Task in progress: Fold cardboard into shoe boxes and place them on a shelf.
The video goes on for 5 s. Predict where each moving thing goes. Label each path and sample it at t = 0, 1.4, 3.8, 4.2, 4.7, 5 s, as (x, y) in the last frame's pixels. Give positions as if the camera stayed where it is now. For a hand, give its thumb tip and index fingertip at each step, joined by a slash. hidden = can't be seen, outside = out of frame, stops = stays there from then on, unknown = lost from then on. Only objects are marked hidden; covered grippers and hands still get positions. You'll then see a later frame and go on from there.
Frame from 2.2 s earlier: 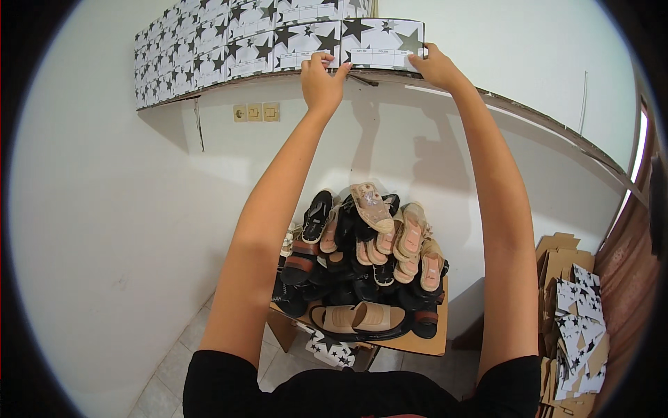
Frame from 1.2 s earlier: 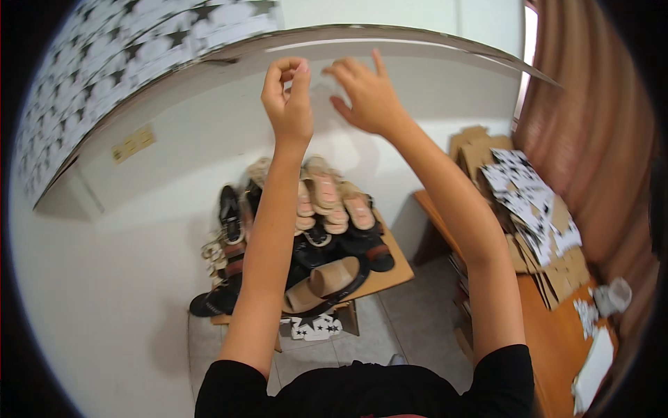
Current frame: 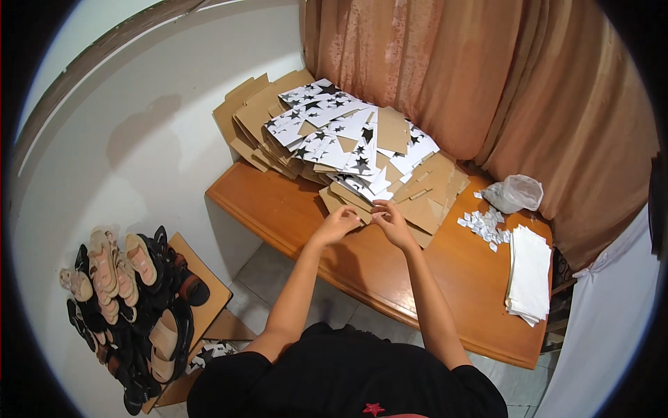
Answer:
star-patterned shoe box: (318, 120) (322, 88) (462, 275) (458, 279) stops
left hand: (357, 218)/(352, 210) (298, 96)/(299, 91) (424, 257)/(420, 237) (434, 298)/(425, 246) (432, 301)/(421, 247) (440, 296)/(444, 251)
right hand: (372, 215)/(372, 202) (368, 165)/(383, 157) (494, 298)/(506, 287) (495, 295)/(511, 278) (487, 300)/(499, 274) (483, 303)/(494, 276)

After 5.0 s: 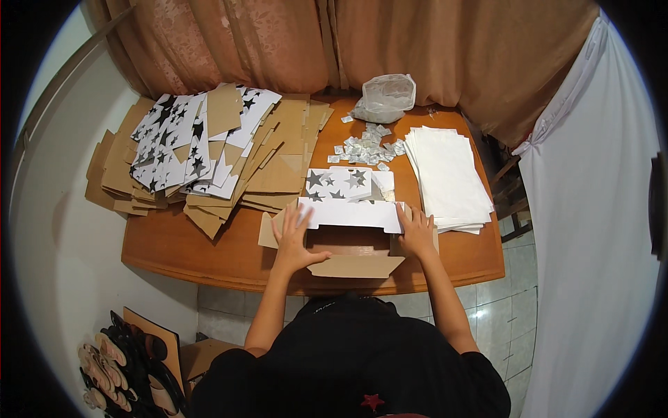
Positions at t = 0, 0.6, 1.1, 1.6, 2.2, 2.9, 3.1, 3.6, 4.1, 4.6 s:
left hand: (330, 259)/(310, 211) (349, 282)/(344, 237) (349, 281)/(341, 236) (315, 240)/(292, 207) (339, 257)/(330, 233) (341, 267)/(332, 242) (326, 289)/(335, 258) (326, 225)/(309, 205) (325, 230)/(310, 207) (319, 234)/(310, 216)
right hand: (401, 237)/(399, 204) (428, 228)/(437, 227) (383, 229)/(400, 203) (373, 231)/(400, 201) (368, 230)/(386, 196) (366, 230)/(387, 196) (364, 229)/(387, 195) (373, 221)/(386, 197) (372, 226)/(385, 198) (395, 214)/(423, 199)

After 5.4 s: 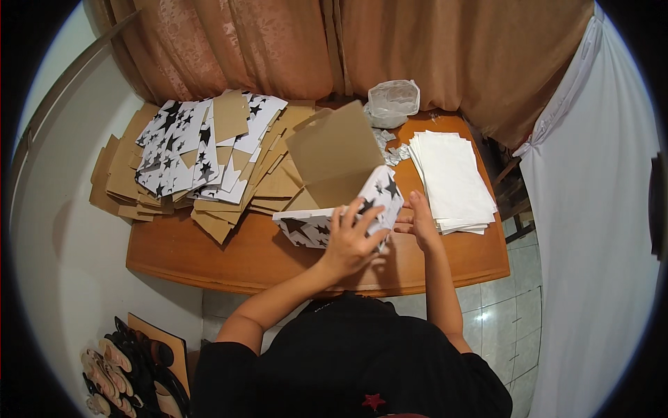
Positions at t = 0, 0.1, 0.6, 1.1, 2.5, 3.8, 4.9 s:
star-patterned shoe box: (339, 199) (344, 200) (363, 209) (359, 206) (356, 201) stops
white tissue paper sheet: (453, 180) (453, 180) (453, 180) (453, 180) (436, 205) (361, 190) (360, 192)
left hand: (380, 252)/(385, 230) (390, 255)/(395, 241) (342, 235)/(320, 213) (334, 235)/(307, 214) (424, 187)/(426, 192) (378, 232)/(373, 222) (378, 246)/(367, 243)
right hand: (409, 194)/(411, 193) (404, 199)/(409, 201) (411, 209)/(409, 206) (396, 209)/(407, 196) (419, 239)/(422, 239) (368, 186)/(364, 168) (368, 195)/(367, 172)

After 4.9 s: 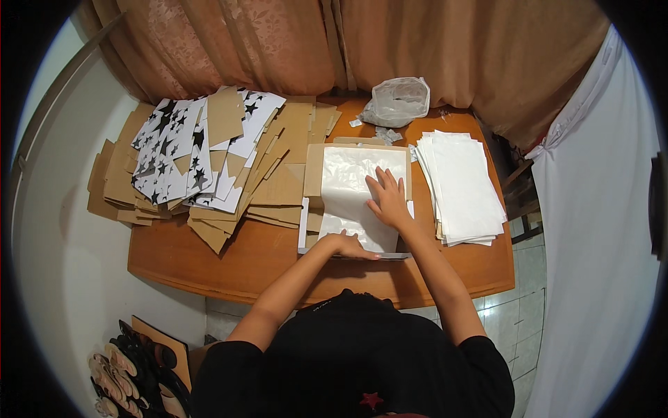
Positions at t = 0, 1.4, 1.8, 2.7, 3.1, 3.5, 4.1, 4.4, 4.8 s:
white tissue paper sheet: (361, 201) (362, 196) (358, 204) (359, 198) (359, 198) (359, 198) (358, 199) (358, 195) (354, 212)
small silica gel packet: hidden hidden (411, 158) (412, 186) (433, 191) (355, 226) stops
left hand: (378, 259)/(368, 252) (383, 208)/(383, 186) (389, 214)/(390, 181) (337, 190)/(329, 173) (315, 194)/(305, 180) (322, 192)/(314, 179) (331, 169)/(321, 152) (327, 166)/(315, 144) (314, 190)/(317, 173)
right hand: (370, 203)/(369, 178) (416, 170)/(418, 164) (407, 171)/(409, 162) (409, 188)/(415, 184) (423, 187)/(425, 188) (386, 189)/(393, 179) (391, 165)/(402, 166) (396, 167)/(398, 165) (407, 192)/(407, 188)

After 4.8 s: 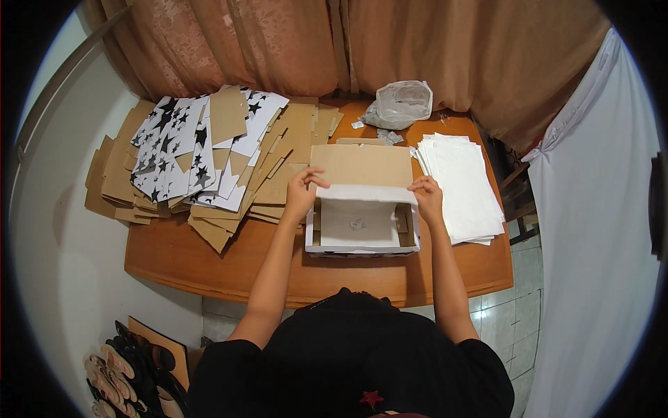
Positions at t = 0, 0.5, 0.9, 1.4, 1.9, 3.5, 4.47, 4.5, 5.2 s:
star-patterned shoe box: (362, 209) (362, 209) (362, 209) (362, 209) (362, 209) (362, 209) (363, 208) (362, 209) (361, 227)
white tissue paper sheet: (360, 211) (364, 222) (366, 236) (363, 235) (366, 235) (363, 218) (361, 223) (361, 223) hidden
left hand: (321, 188)/(325, 172) (329, 218)/(335, 207) (359, 240)/(354, 210) (308, 228)/(327, 213) (322, 228)/(343, 217) (321, 199)/(326, 192) (332, 210)/(326, 192) (326, 209)/(319, 193) (344, 270)/(343, 257)
right hand: (411, 192)/(411, 189) (413, 225)/(410, 227) (377, 224)/(376, 207) (417, 221)/(408, 210) (417, 223)/(409, 212) (409, 204)/(409, 204) (417, 176)/(420, 173) (419, 174)/(420, 172) (418, 230)/(416, 221)

